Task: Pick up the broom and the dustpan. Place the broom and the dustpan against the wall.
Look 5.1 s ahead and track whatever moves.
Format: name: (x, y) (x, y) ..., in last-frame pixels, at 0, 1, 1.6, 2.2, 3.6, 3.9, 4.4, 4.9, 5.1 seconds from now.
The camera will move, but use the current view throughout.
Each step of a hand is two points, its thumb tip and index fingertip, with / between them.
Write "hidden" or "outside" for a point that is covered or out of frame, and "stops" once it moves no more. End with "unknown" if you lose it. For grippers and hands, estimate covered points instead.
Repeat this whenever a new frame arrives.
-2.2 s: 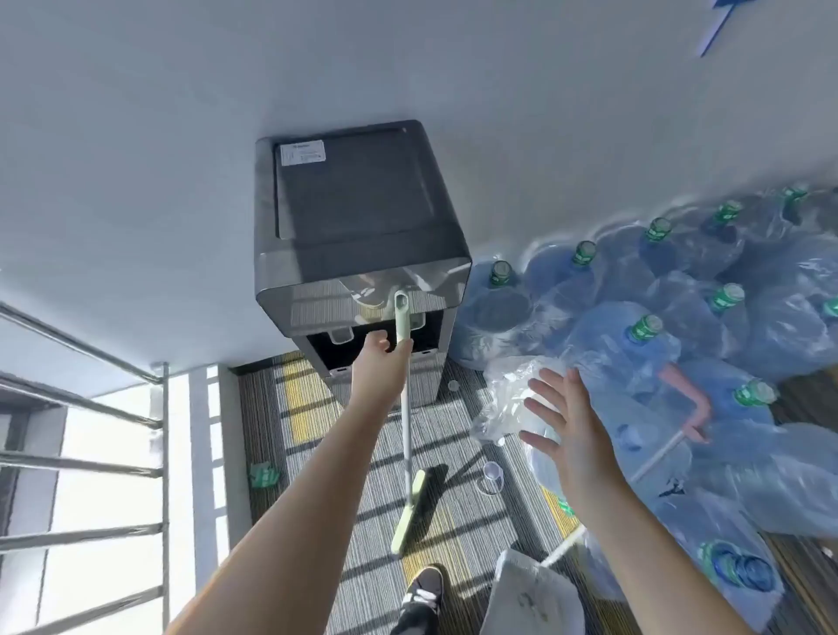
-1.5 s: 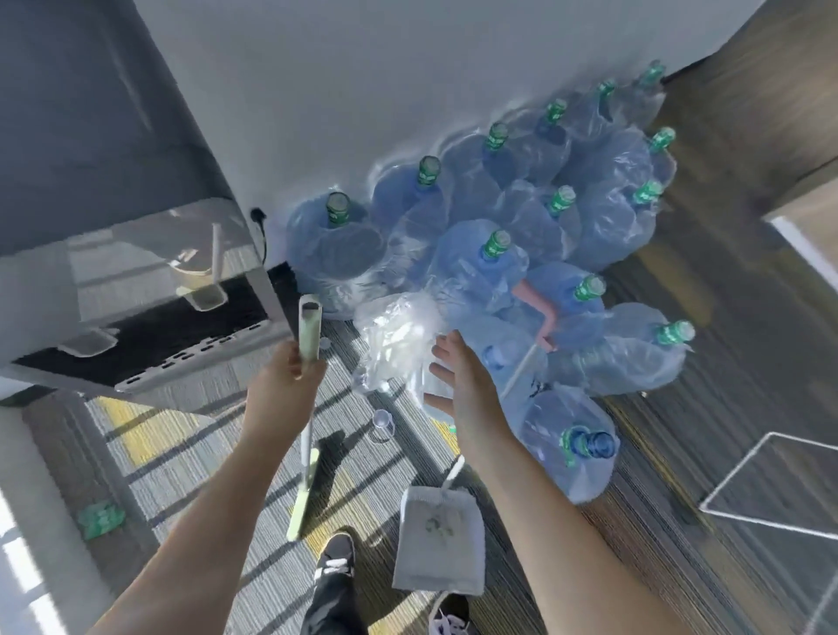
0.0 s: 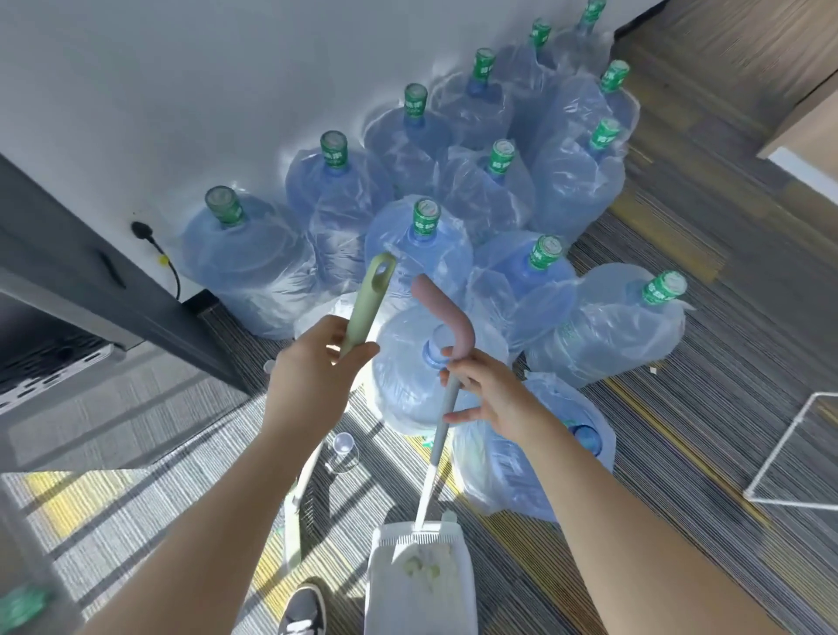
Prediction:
green-handled broom: (322, 432) outside hidden hidden outside outside outside outside outside
white dustpan with pink handle: (429, 484) outside hidden hidden outside outside outside outside outside
left hand: (374, 341)/(360, 338) outside unknown
right hand: (448, 369)/(438, 360) outside/(27, 598) unknown

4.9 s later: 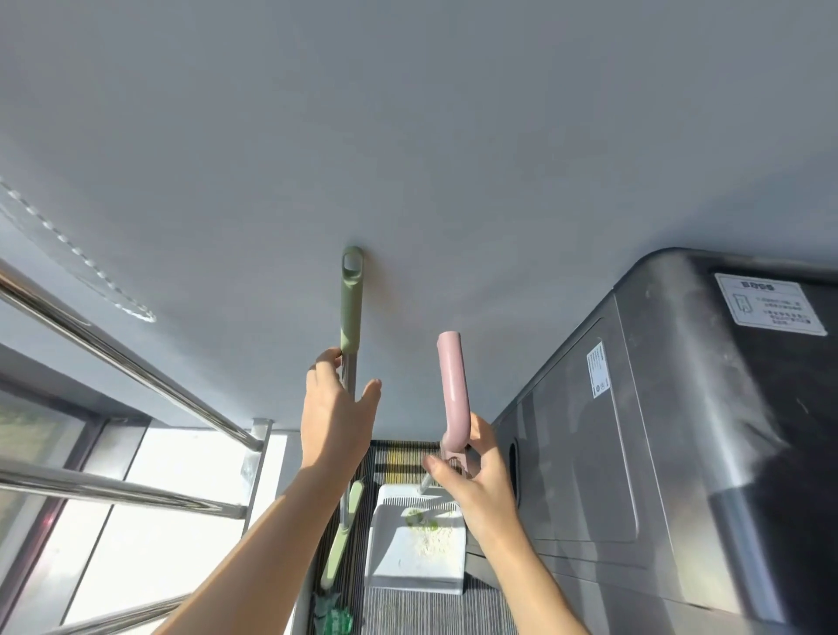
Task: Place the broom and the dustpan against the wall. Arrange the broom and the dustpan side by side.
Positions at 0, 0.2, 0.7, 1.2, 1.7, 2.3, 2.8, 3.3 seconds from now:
green-handled broom: (348, 393) (348, 402) (348, 402) (347, 408) (367, 421) (422, 479) (463, 514) (451, 482)
white dustpan with pink handle: (431, 481) (429, 484) (427, 508) stops
left hand: (373, 380)/(343, 350) (366, 396)/(327, 362) (349, 441)/(309, 412) (367, 420)/(336, 386) (364, 438)/(368, 440) (419, 507)/(411, 532) (459, 517)/(453, 541) (455, 493)/(443, 499)
right hand: (419, 459)/(450, 411) (435, 466)/(462, 423) (491, 480)/(485, 453) (506, 459)/(487, 434) (532, 423)/(501, 398) (515, 440)/(493, 392) (456, 477)/(461, 459) (447, 445)/(454, 437)

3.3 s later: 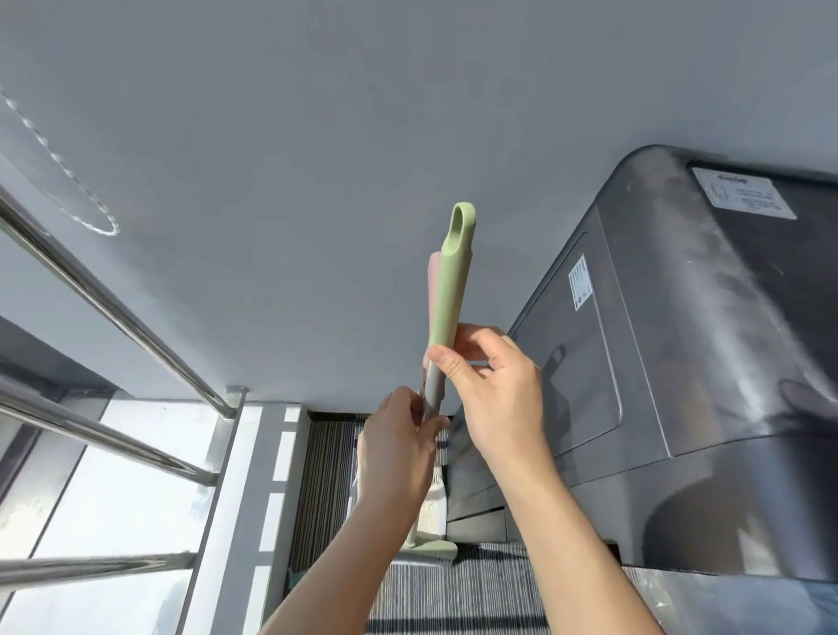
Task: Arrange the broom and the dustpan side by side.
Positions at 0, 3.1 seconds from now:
green-handled broom: (433, 390) (394, 352)
left hand: (438, 416)/(426, 420) (424, 368)/(418, 355)
right hand: (431, 346)/(438, 335) (362, 373)/(387, 331)

